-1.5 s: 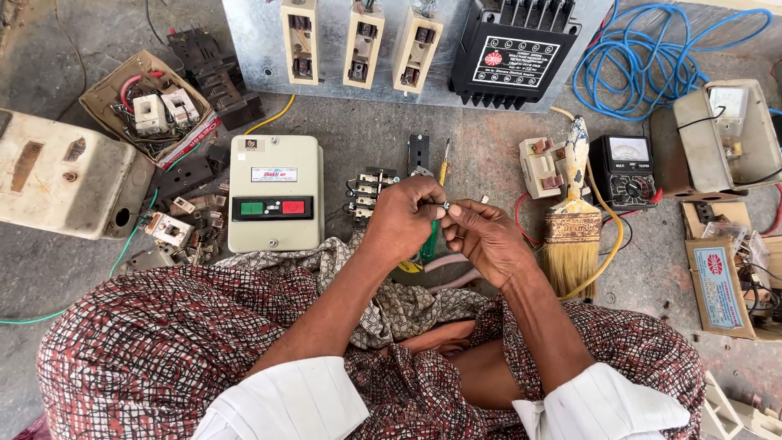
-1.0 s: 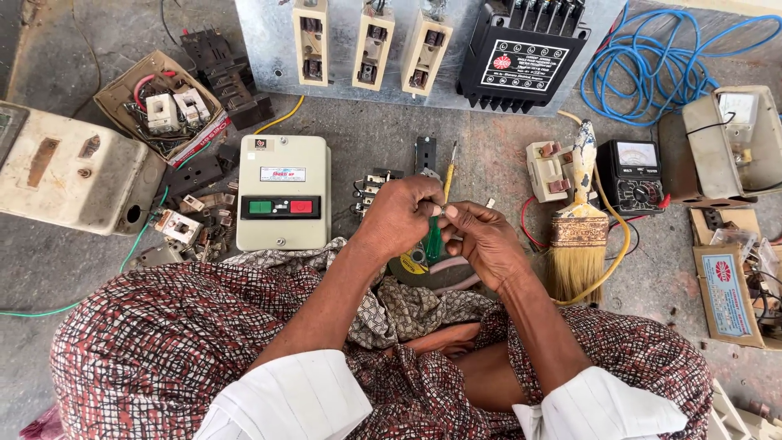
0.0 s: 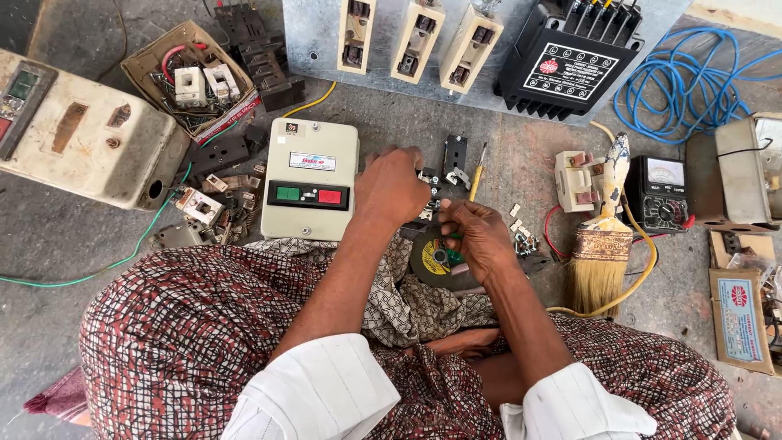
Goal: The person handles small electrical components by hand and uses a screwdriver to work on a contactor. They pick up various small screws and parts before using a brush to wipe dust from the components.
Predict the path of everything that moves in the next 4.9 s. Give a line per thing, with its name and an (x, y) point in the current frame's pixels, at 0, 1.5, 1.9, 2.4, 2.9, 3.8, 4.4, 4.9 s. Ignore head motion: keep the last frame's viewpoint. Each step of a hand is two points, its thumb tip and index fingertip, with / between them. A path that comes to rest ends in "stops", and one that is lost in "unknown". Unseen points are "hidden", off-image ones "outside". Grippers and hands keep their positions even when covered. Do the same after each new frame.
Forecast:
right hand: (445, 203)/(446, 213) (431, 205)/(438, 200) stops

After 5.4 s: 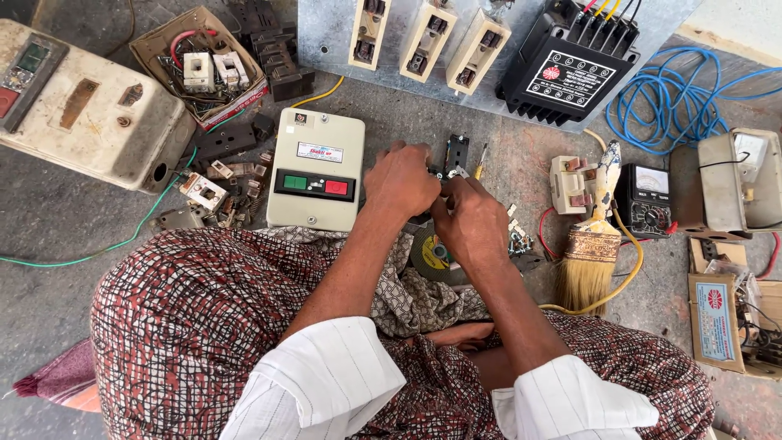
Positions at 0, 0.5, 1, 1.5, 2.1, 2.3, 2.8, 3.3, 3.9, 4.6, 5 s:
small silver screw: hidden hidden hidden hidden hidden hidden (524, 236) (496, 239) (488, 238) (471, 235) (475, 220)
left hand: (424, 185)/(427, 163) (425, 184)/(428, 162) (424, 186)/(428, 163) (434, 190)/(435, 171) (499, 256)/(490, 241) (486, 246)/(488, 244) (482, 255)/(488, 248) (492, 247)/(500, 233) (486, 233)/(490, 233) (469, 226)/(474, 228) (418, 170)/(428, 162)
right hand: (438, 200)/(446, 195) (439, 203)/(447, 197) (437, 203)/(446, 199) (440, 202)/(446, 187) (533, 236)/(529, 226) (526, 243)/(529, 236) (531, 233)/(534, 226) (506, 234)/(496, 235) (492, 240)/(486, 231) (478, 238)/(472, 229) (485, 224)/(485, 229)

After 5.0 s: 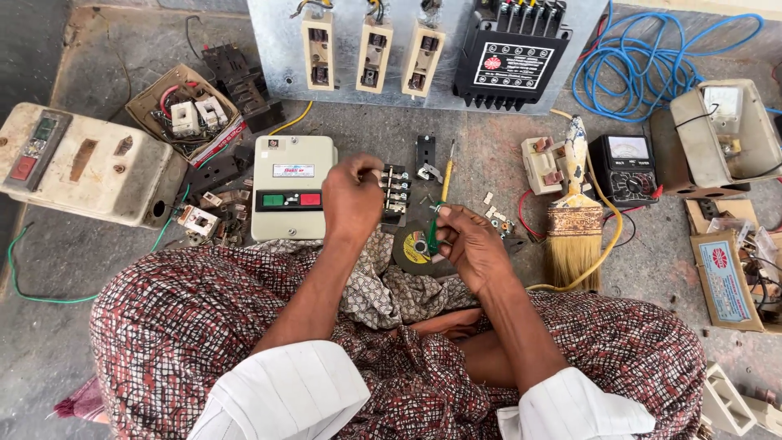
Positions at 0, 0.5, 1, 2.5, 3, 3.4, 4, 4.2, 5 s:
small silver screw: (436, 209) (406, 208) (404, 204) hidden hidden hidden hidden hidden hidden
left hand: (372, 170)/(380, 161) (384, 193)/(385, 169) (388, 195)/(386, 174) (383, 195)/(384, 175) (383, 195)/(385, 175) (383, 195)/(386, 175) (371, 189)/(378, 156) (374, 195)/(379, 152) (383, 209)/(395, 159)
right hand: (445, 211)/(447, 217) (415, 208)/(419, 214) (406, 203)/(414, 212) (400, 206)/(406, 200) (399, 203)/(411, 202) (398, 205)/(408, 203) (404, 199)/(414, 206) (399, 202)/(412, 209) (400, 201)/(411, 214)

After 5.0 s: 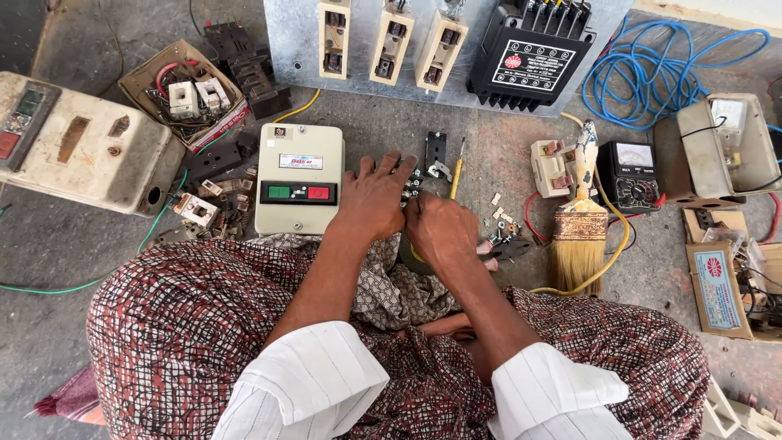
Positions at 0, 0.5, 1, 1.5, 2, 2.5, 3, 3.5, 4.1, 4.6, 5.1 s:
black contactor with metal terminals: (411, 186) (412, 186) (410, 189) (406, 190) (403, 169) (411, 168) (399, 183) (396, 184) (408, 195) stops
left hand: (395, 209)/(409, 157) (398, 209)/(409, 157) (388, 213)/(407, 156) (385, 212)/(407, 157) (402, 197)/(376, 149) (429, 199)/(379, 153) (400, 205)/(367, 163) (401, 206)/(366, 174) (479, 228)/(492, 196) (468, 244)/(485, 207) (464, 248)/(481, 218)
right hand: (414, 202)/(424, 215) (413, 201)/(424, 209) (419, 193)/(428, 191) (421, 181)/(430, 196) (430, 183)/(427, 187) (419, 172)/(426, 173) (404, 178)/(404, 179) (402, 181)/(403, 167) (490, 210)/(486, 202) (512, 241)/(515, 234) (512, 236)/(517, 232)

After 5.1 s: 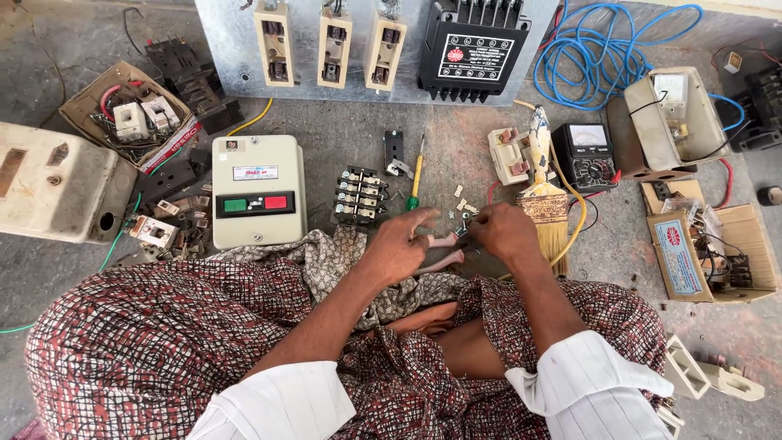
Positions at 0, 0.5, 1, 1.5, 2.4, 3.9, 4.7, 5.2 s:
small silver screw: (468, 221) (422, 216) (420, 219) (419, 221) (405, 214) (377, 214) stops
left hand: (422, 243)/(437, 211) (415, 221)/(423, 215) (415, 221)/(422, 208) (410, 221)/(417, 210) (400, 215)/(403, 216) (357, 215)/(359, 210) (372, 233)/(371, 221) (358, 223)/(370, 209)
right hand: (473, 226)/(479, 221) (430, 221)/(426, 211) (428, 221)/(424, 211) (426, 226)/(421, 215) (414, 218)/(406, 211) (384, 214)/(381, 216) stops

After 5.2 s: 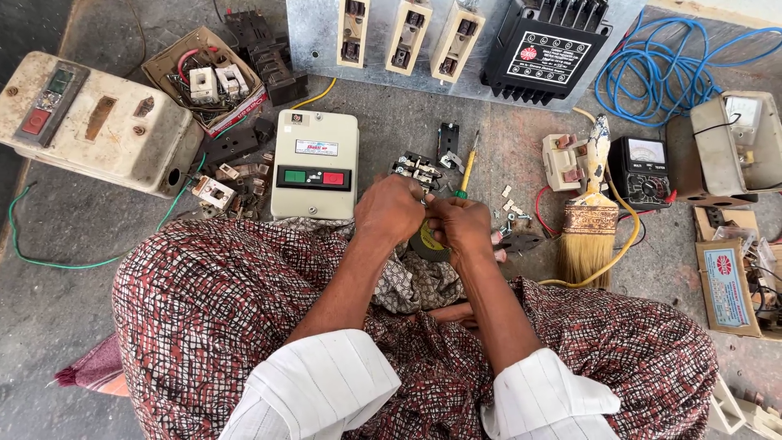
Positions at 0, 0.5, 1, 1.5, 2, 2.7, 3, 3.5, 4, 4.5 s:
left hand: (409, 209)/(422, 197) (414, 205)/(417, 204) (409, 208)/(418, 203) (409, 205)/(415, 200) (399, 188)/(393, 170) (397, 190)/(392, 166) (397, 188)/(392, 167) (396, 188)/(391, 166) (398, 188)/(392, 165) (394, 176)/(396, 152)
right hand: (431, 199)/(432, 207) (430, 198)/(433, 196) (429, 202)/(425, 194) (427, 198)/(432, 199) (429, 199)/(427, 192) (425, 196)/(426, 194) (425, 196)/(434, 198) (424, 197)/(432, 205) (429, 196)/(438, 207) (429, 194)/(438, 201)

